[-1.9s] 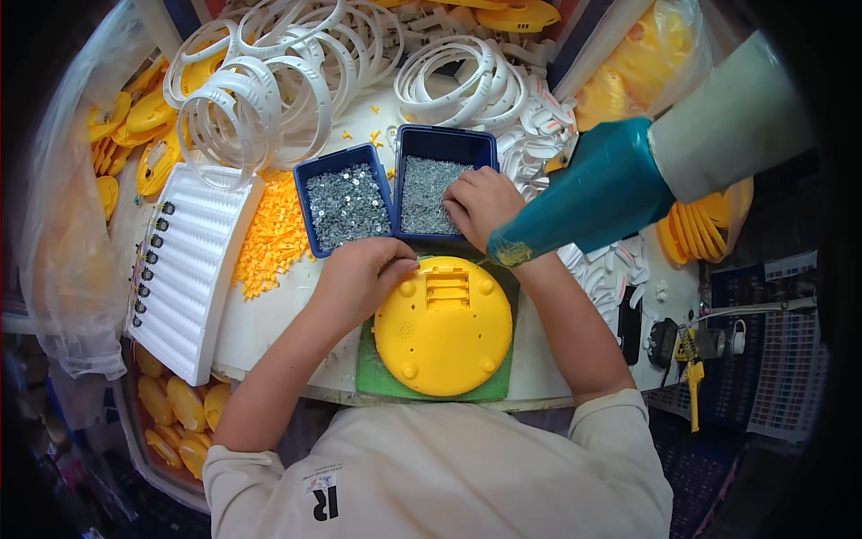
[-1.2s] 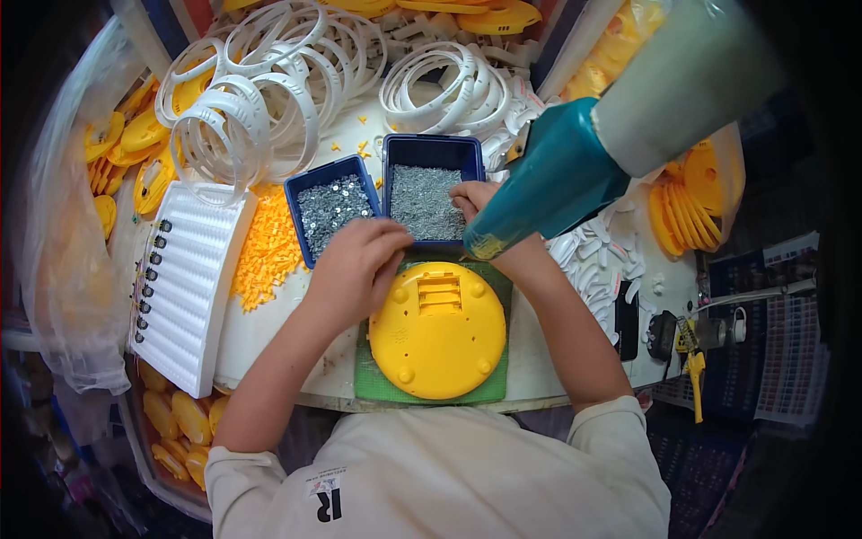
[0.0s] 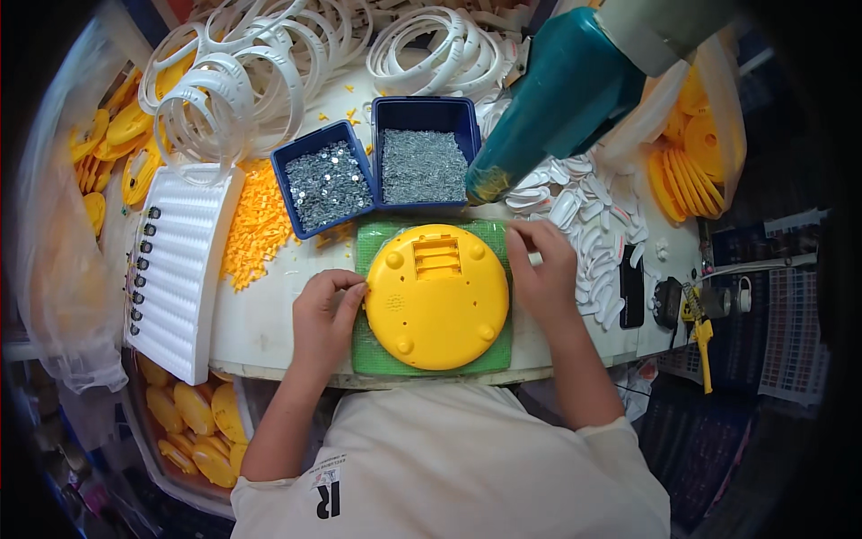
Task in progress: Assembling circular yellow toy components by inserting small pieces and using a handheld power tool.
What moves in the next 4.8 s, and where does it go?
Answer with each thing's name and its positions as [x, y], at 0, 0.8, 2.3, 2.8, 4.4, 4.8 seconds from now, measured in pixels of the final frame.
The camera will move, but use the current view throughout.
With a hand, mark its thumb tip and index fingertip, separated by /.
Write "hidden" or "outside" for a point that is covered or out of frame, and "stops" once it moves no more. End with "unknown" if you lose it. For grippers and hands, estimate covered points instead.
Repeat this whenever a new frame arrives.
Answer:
teal electric screwdriver: [559, 101] [559, 101] [547, 109] [575, 239] [465, 331] [529, 219]
left hand: [359, 287]/[358, 281] [413, 182]/[415, 162] [410, 366]/[412, 354] [453, 269]/[445, 225] [462, 261]/[460, 222] [413, 297]/[387, 249]
right hand: [510, 236]/[509, 227] [485, 206]/[480, 194] [595, 188]/[470, 117] [608, 290]/[512, 199] [453, 347]/[392, 308] [574, 230]/[415, 179]

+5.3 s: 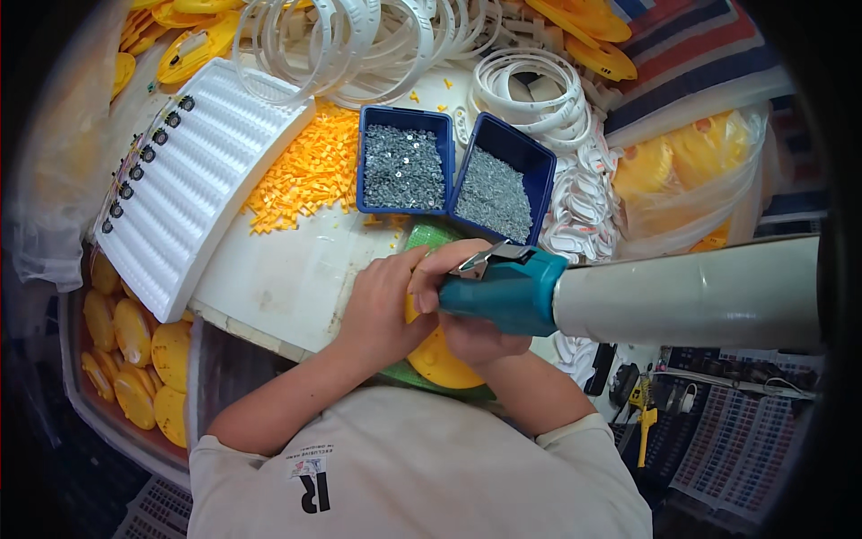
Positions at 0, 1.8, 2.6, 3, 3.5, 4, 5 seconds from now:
teal electric screwdriver: [505, 291] [616, 270] [634, 358] [604, 354] [615, 432] [560, 414] [508, 419]
left hand: [428, 313]/[426, 252] [508, 303]/[500, 270] [505, 353]/[521, 319] [503, 355]/[510, 322] [466, 376]/[491, 335] [464, 366]/[486, 335] [409, 358]/[446, 337]
right hand: [525, 320]/[422, 266] [624, 298]/[556, 231] [629, 380]/[586, 304] [602, 366]/[552, 310] [613, 431]/[559, 360] [548, 409]/[508, 358] [449, 397]/[435, 381]

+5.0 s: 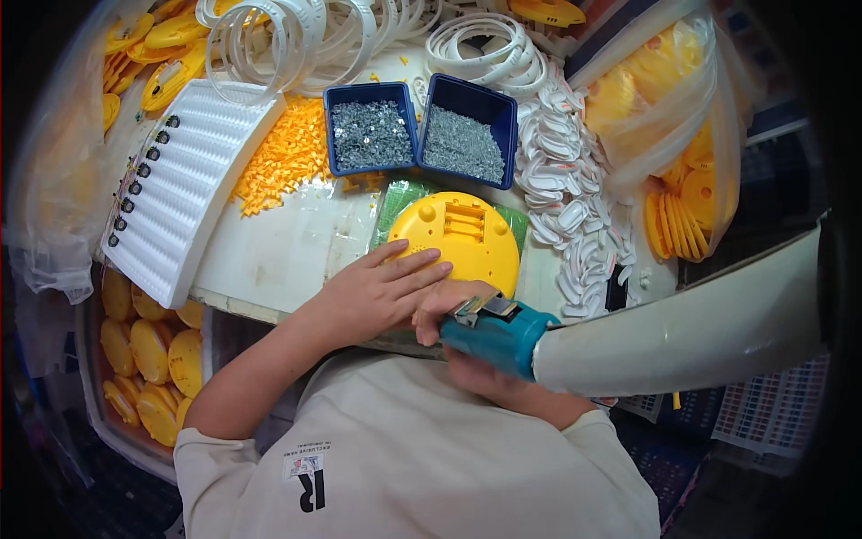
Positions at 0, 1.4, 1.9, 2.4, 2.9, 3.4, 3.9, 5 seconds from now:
assembled round yellow toy: [451, 259] [444, 337] [432, 369] [163, 357] [184, 334] [119, 393] [146, 282] hidden
teal electric screwdriver: [501, 336] [606, 147] stops
left hand: [408, 315]/[440, 285] [401, 369]/[427, 374] [399, 377]/[386, 338] [160, 399]/[165, 384] [175, 360]/[184, 358] [124, 415]/[132, 415] [147, 305]/[148, 304] [165, 109]/[169, 100]
right hand: [443, 333]/[426, 320] [580, 282]/[529, 248] [535, 278]/[508, 261] [428, 273]/[415, 268] [369, 307]/[358, 297] [360, 289]/[360, 272] [371, 280]/[377, 266] [353, 315]/[345, 301]

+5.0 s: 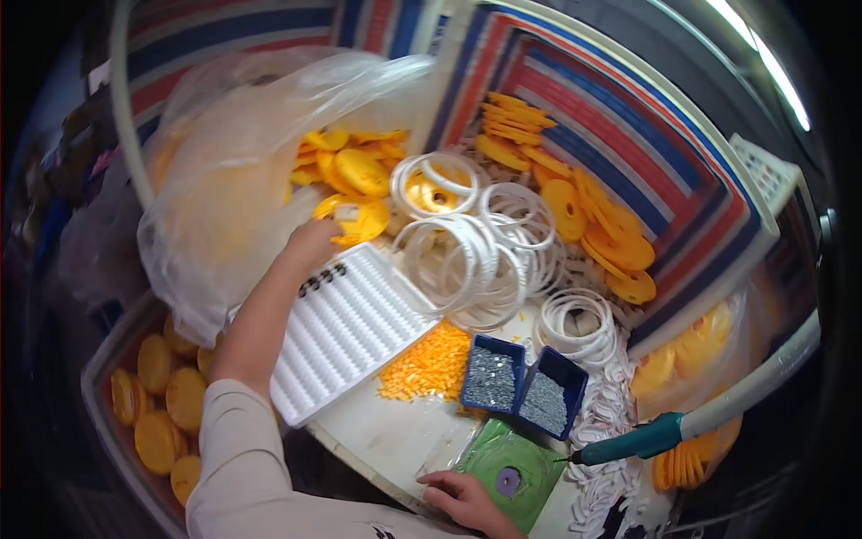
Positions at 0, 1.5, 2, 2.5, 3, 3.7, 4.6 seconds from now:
yellow toy base with speaker and wires: [350, 220] [518, 482] [519, 484] [516, 485] [517, 488] stops
left hand: [335, 246]/[340, 239] [441, 478]/[464, 465] [467, 476]/[483, 460] [462, 462]/[469, 450] [463, 468]/[469, 463] [469, 473]/[482, 461] [458, 474]/[482, 471]
right hand: [425, 494]/[420, 482] [545, 489]/[553, 476] [514, 494]/[524, 482] [477, 480]/[488, 464] [478, 487]/[486, 470] [505, 489]/[519, 464] [588, 435]/[590, 427]

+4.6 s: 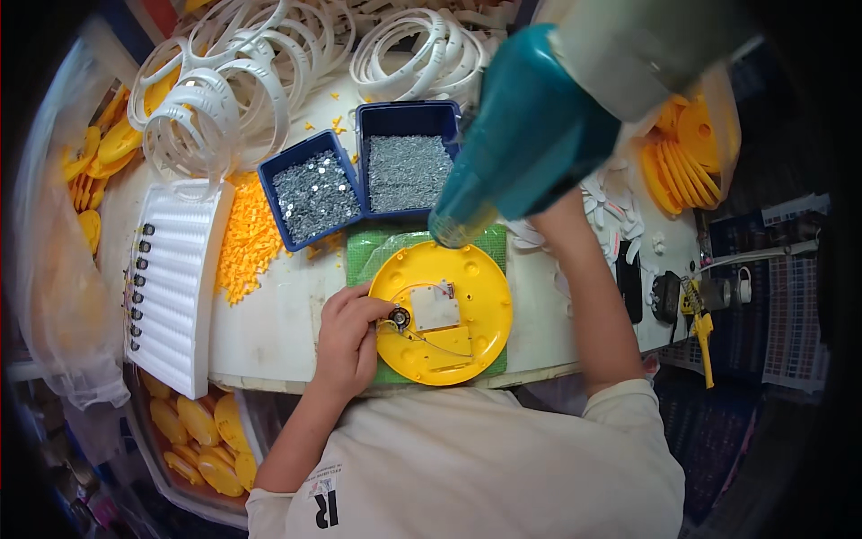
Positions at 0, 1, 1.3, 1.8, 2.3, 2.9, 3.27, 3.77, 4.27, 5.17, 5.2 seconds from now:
yellow cover disc with center hole: hidden hidden hidden hidden outside [336, 94] [211, 124] [232, 227] [407, 319] [398, 344] [397, 344]
yellow cover disc with center hole: hidden hidden hidden hidden outside [344, 72] [358, 119] stops
yellow cover disc with center hole: hidden hidden hidden hidden outside [339, 35] [238, 70] [351, 54] stops
white plastic ring: hidden hidden hidden hidden hidden hidden [422, 47] [580, 4] [440, 333] [409, 353] [408, 352]
left hand: [367, 326]/[388, 307] [378, 334]/[388, 304] [373, 327]/[382, 299] [380, 328]/[392, 305] [387, 326]/[393, 297] [272, 115]/[288, 104] [184, 186]/[187, 156] [168, 278]/[186, 230] [332, 332]/[337, 277] [254, 327]/[328, 285] [254, 327]/[328, 285]
right hand: [520, 176]/[514, 165] [449, 253]/[442, 232] [494, 230]/[493, 208] [442, 0]/outside outside [400, 117]/[393, 102] [430, 73]/[417, 63] outside [463, 266]/[466, 246] [469, 287]/[462, 258] [470, 288]/[463, 260]

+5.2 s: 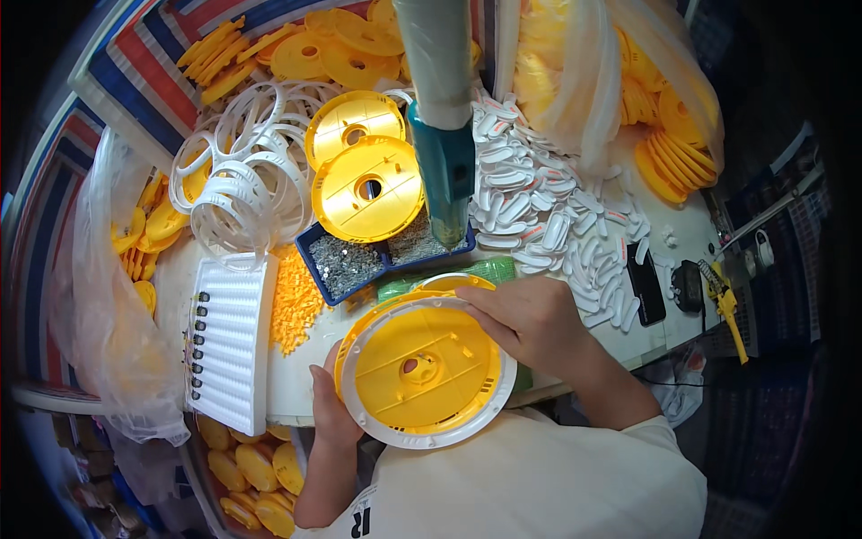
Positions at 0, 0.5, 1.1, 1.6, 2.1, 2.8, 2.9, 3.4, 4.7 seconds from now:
yellow toy base with speaker and wires: [451, 317] [451, 317] [451, 317] [451, 317] [451, 341] [460, 340] [462, 339] [463, 339] [456, 331]
small white curved label piece: [444, 278] hidden hidden hidden hidden hidden hidden hidden [471, 364]
yellow cover disc with center hole: [420, 368] [427, 369] [394, 323] [485, 320] [466, 337] [460, 336] [462, 337] [463, 337] [462, 376]
white plastic ring: [428, 372] [433, 371] [394, 321] [476, 326] hidden hidden hidden hidden hidden
left hand: [303, 362]/[364, 329] [355, 392]/[372, 333] [307, 328]/[334, 313] [379, 330]/[384, 318] [403, 343]/[397, 320] [402, 345]/[406, 326] [403, 344]/[408, 325] [400, 341]/[406, 323] [420, 376]/[412, 317]
right hand: [474, 313]/[463, 290] [476, 307]/[474, 290] [456, 365]/[442, 330] [485, 349]/[475, 340] [482, 352]/[477, 325] [475, 356]/[464, 329] [477, 354]/[464, 328] [478, 352]/[464, 327] [515, 364]/[500, 305]

